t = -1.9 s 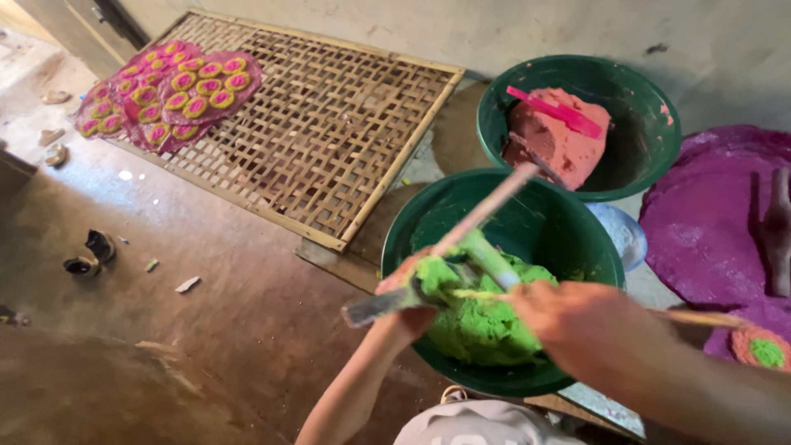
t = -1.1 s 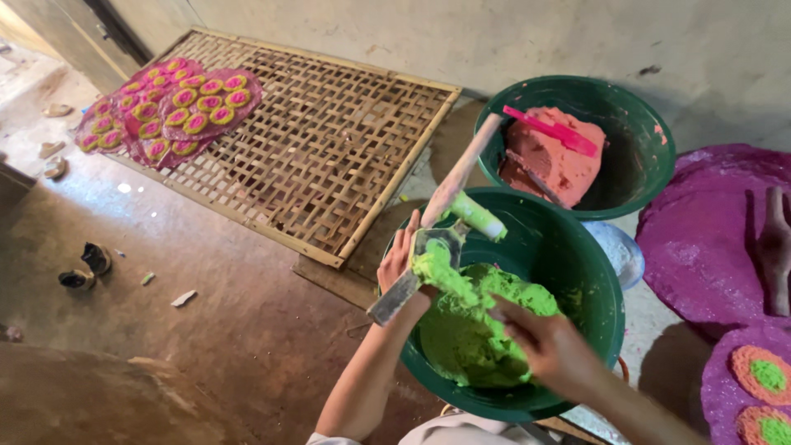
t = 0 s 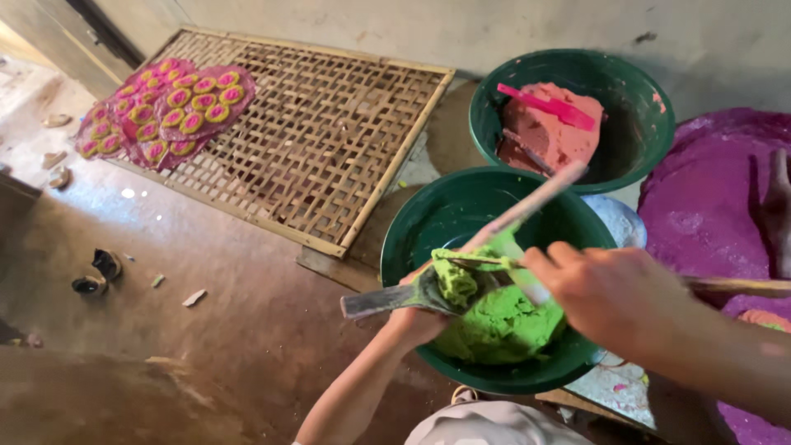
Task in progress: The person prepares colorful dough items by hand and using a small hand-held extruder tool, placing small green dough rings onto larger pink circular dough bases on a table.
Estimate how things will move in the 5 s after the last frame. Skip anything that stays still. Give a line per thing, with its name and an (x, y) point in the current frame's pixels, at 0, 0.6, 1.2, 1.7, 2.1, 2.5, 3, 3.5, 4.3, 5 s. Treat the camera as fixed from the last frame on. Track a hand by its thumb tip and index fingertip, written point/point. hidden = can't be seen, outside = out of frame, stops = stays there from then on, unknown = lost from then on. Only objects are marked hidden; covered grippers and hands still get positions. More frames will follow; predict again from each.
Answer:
hand-held extruder with green dough: (445, 278) (423, 249) (434, 235) (376, 239) (383, 241) (384, 240) (426, 263) outside outside outside
wooden dough spatula: (575, 272) (582, 292) (502, 274) (512, 333) (533, 326) stops
left hand: (469, 297)/(465, 257) (447, 261)/(441, 233) (452, 248)/(420, 201) (400, 252)/(381, 226) (406, 257)/(384, 228) (408, 255)/(384, 226) (456, 310)/(449, 289) outside outside (766, 343)/outside
right hand: (564, 289)/(541, 267) (559, 309)/(535, 281) (509, 292)/(501, 264) (521, 306)/(506, 284) (496, 242)/(488, 241) (495, 242)/(492, 239) (592, 295)/(588, 243) outside outside outside

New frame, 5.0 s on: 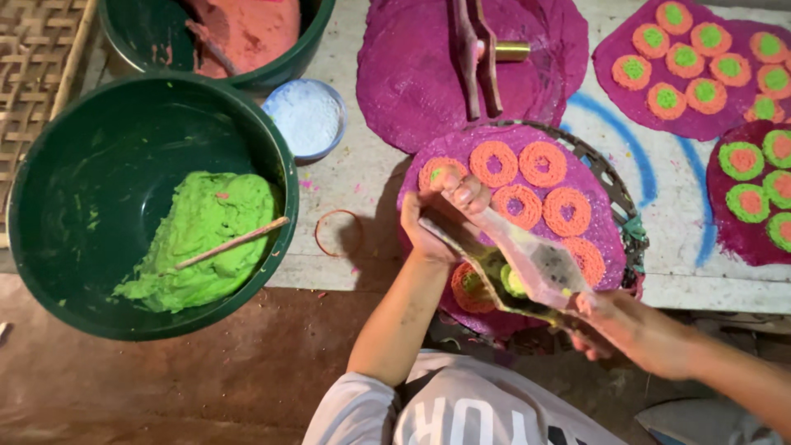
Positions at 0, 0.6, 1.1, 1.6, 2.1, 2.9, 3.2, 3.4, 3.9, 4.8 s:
hand-held extruder with green dough: (519, 272) (583, 278) (586, 253) (565, 185) (563, 146) (564, 132) (576, 139) (578, 148) (616, 174) (624, 241)
left hand: (412, 194)/(444, 192) (499, 186)/(526, 191) (518, 156)/(544, 171) (498, 86)/(518, 94) (490, 37)/(512, 40) (510, 15)/(528, 24) (525, 45)/(542, 55) (521, 49)/(538, 60) (563, 61)/(583, 81) (589, 140)/(606, 155)
right hand: (587, 296)/(579, 334) (653, 314)/(635, 341) (648, 297)/(633, 320) (622, 213)/(608, 240) (631, 168)/(604, 205) (635, 150)/(604, 186) (642, 158)/(623, 181) (639, 160)/(618, 184) (688, 199)/(670, 243) (719, 287)/(687, 318)

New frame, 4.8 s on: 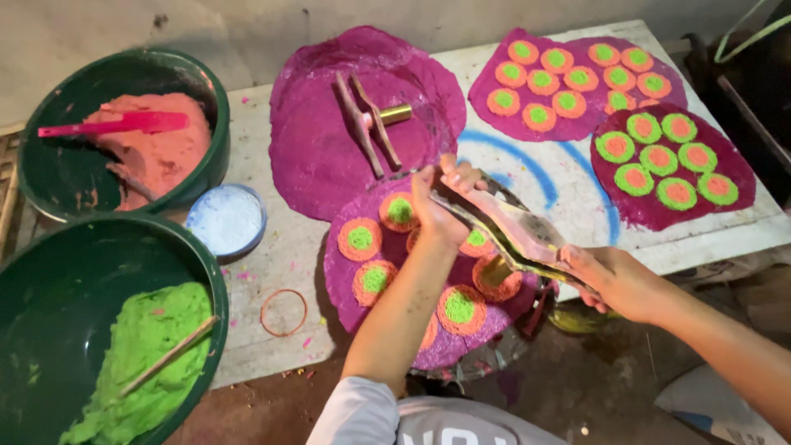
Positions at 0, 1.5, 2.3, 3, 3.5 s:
hand-held extruder with green dough: (507, 237) (306, 158) (332, 158) stops
purple sheet with orange and green dough rounds: (439, 274) (439, 274) (435, 268) (633, 153) (611, 166)
left hand: (430, 168)/(446, 176) (304, 323)/(303, 306) (343, 263)/(338, 262) (540, 118)/(531, 116) (481, 197)/(471, 183)
right hand: (572, 251)/(569, 284) (324, 180)/(327, 155) (518, 229)/(525, 224) (742, 96)/(738, 99) (648, 181)/(647, 179)

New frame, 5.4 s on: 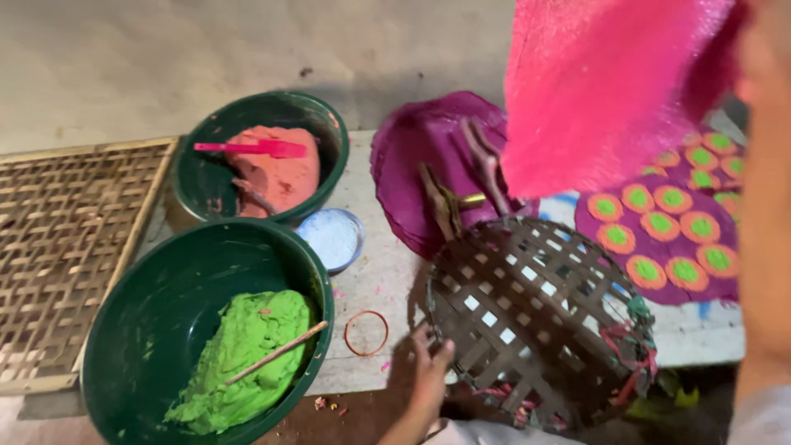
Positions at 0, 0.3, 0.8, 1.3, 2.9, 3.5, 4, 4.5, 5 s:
hand-held extruder with green dough: (442, 204) (442, 204) (453, 200) (437, 124) outside (182, 371) (107, 368) (79, 390) (99, 392)
wooden dough spatula: (276, 354) (276, 354) (276, 354) (276, 354) (276, 354) (276, 354) (276, 354) (276, 354) (249, 315)
plain round pink sheet: (612, 87) (560, 280) (539, 321) (517, 293) stops
thin orange ring mold: (366, 333) (366, 333) (366, 333) (366, 333) (366, 333) (366, 333) (424, 295) (441, 307) (441, 307)
left hand: (449, 345)/(431, 326) (417, 289)/(406, 274) (471, 203)/(436, 194) (451, 147)/(430, 113) outside (161, 419)/(221, 407) (125, 386)/(140, 369) (119, 402)/(122, 396) (140, 383)/(109, 375)
right hand: (717, 19)/outside (669, 270)/(679, 247) (656, 307)/(681, 293) (653, 292)/(661, 272) unknown

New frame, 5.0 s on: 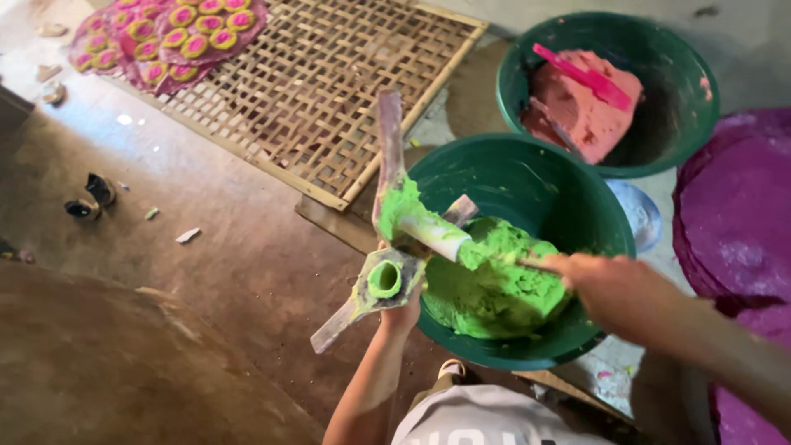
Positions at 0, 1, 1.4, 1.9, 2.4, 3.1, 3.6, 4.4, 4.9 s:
hand-held extruder with green dough: (393, 253) (408, 214) (464, 244) (472, 248) (477, 249) (430, 185) (437, 195) (430, 152) (712, 324)
wooden dough spatula: (529, 262) (553, 289) (606, 227) (646, 264) (630, 281) (509, 283) (590, 195) (500, 205) (512, 231)
left hand: (423, 266)/(406, 245) (414, 215)/(410, 191) (487, 270)/(475, 215) (483, 271)/(472, 216) (492, 268)/(485, 216) (440, 208)/(422, 179) (424, 240)/(429, 216) (441, 213)/(432, 181) (623, 382)/(659, 353)
right hand: (569, 286)/(535, 261) (586, 314)/(560, 289) (578, 271)/(552, 252) (560, 301)/(551, 285) (548, 299)/(545, 286) (534, 306)/(515, 267) (623, 242)/(600, 195) (525, 237)/(515, 211) outside

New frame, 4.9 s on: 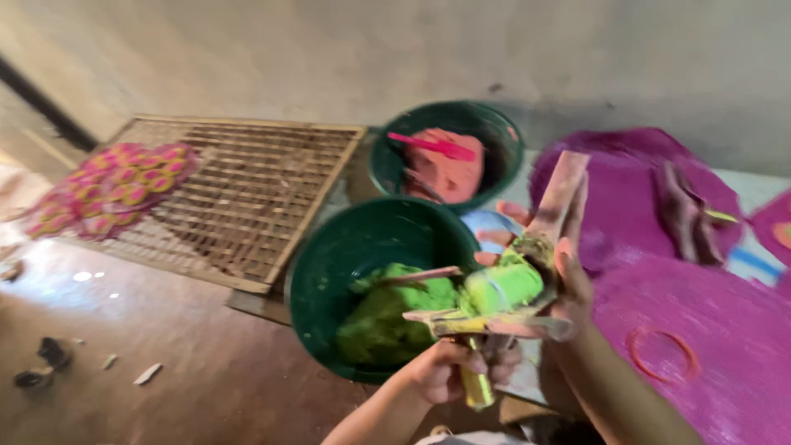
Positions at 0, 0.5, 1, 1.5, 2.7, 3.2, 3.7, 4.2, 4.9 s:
hand-held extruder with green dough: (501, 299) outside (783, 421) outside (692, 359) (651, 332) (659, 332) (694, 374) outside
thin orange ring mold: (662, 356) (662, 356) (699, 385) (620, 387) stops
left hand: (476, 368)/(497, 338) outside (730, 404)/(753, 369) (649, 306)/(635, 289) (583, 261)/(636, 242) (550, 270)/(567, 267) (564, 267)/(579, 268) (583, 294)/(607, 294) (636, 399)/(620, 323)
right hand: (574, 248)/(521, 203) outside outside outside (789, 406)/(729, 436) (717, 353)/(734, 413) (715, 354)/(729, 395) (782, 403)/outside outside

